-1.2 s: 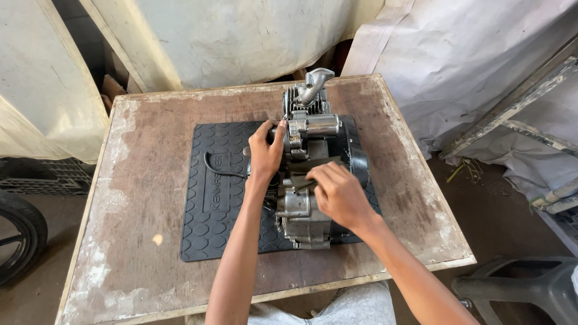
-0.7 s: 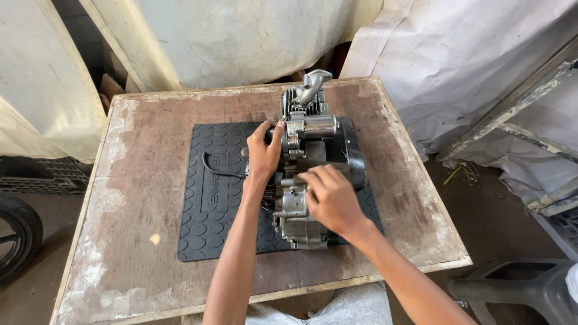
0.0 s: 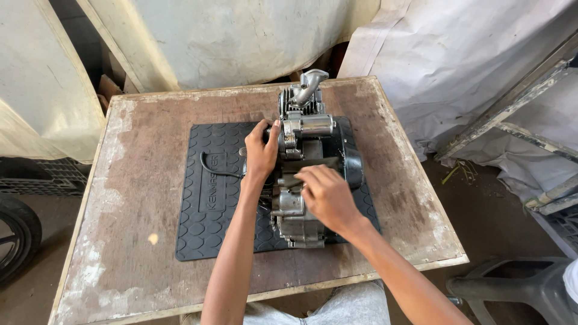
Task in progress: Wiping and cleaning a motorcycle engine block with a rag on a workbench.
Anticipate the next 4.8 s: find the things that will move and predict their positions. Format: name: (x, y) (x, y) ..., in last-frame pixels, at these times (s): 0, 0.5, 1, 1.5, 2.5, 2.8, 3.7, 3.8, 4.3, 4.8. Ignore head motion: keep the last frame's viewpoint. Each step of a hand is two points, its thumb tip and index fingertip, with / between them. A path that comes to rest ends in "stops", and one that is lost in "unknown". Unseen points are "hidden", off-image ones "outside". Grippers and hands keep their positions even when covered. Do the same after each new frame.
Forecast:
dark olive rag: (305, 171) (313, 173) (294, 179) (290, 180) (306, 176) (290, 182) (285, 189) (289, 190) (283, 185) (329, 165)
right hand: (307, 182)/(298, 179) (327, 173)/(321, 173) (302, 187)/(294, 186) (296, 189)/(289, 188) (322, 172)/(316, 171) (303, 183)/(295, 182) (289, 194)/(280, 188) (294, 194)/(286, 182) (291, 190)/(285, 183) (336, 163)/(332, 160)

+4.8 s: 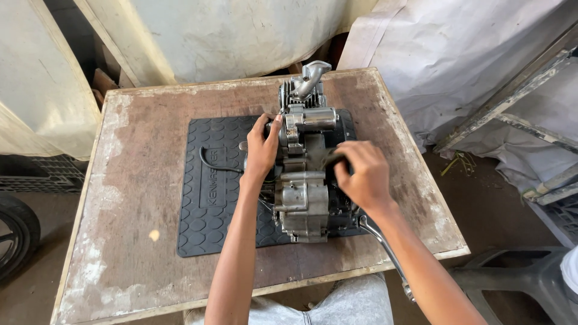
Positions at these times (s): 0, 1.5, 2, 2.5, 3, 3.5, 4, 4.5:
dark olive rag: (332, 160) (308, 166) (320, 161) (298, 170) (304, 172) (313, 174) (284, 199) (356, 141)
right hand: (339, 158)/(335, 155) (317, 168)/(305, 164) (329, 164)/(322, 159) (302, 180)/(288, 177) (318, 174)/(306, 173) (325, 166)/(315, 171) (288, 202)/(272, 200) (365, 145)/(361, 140)

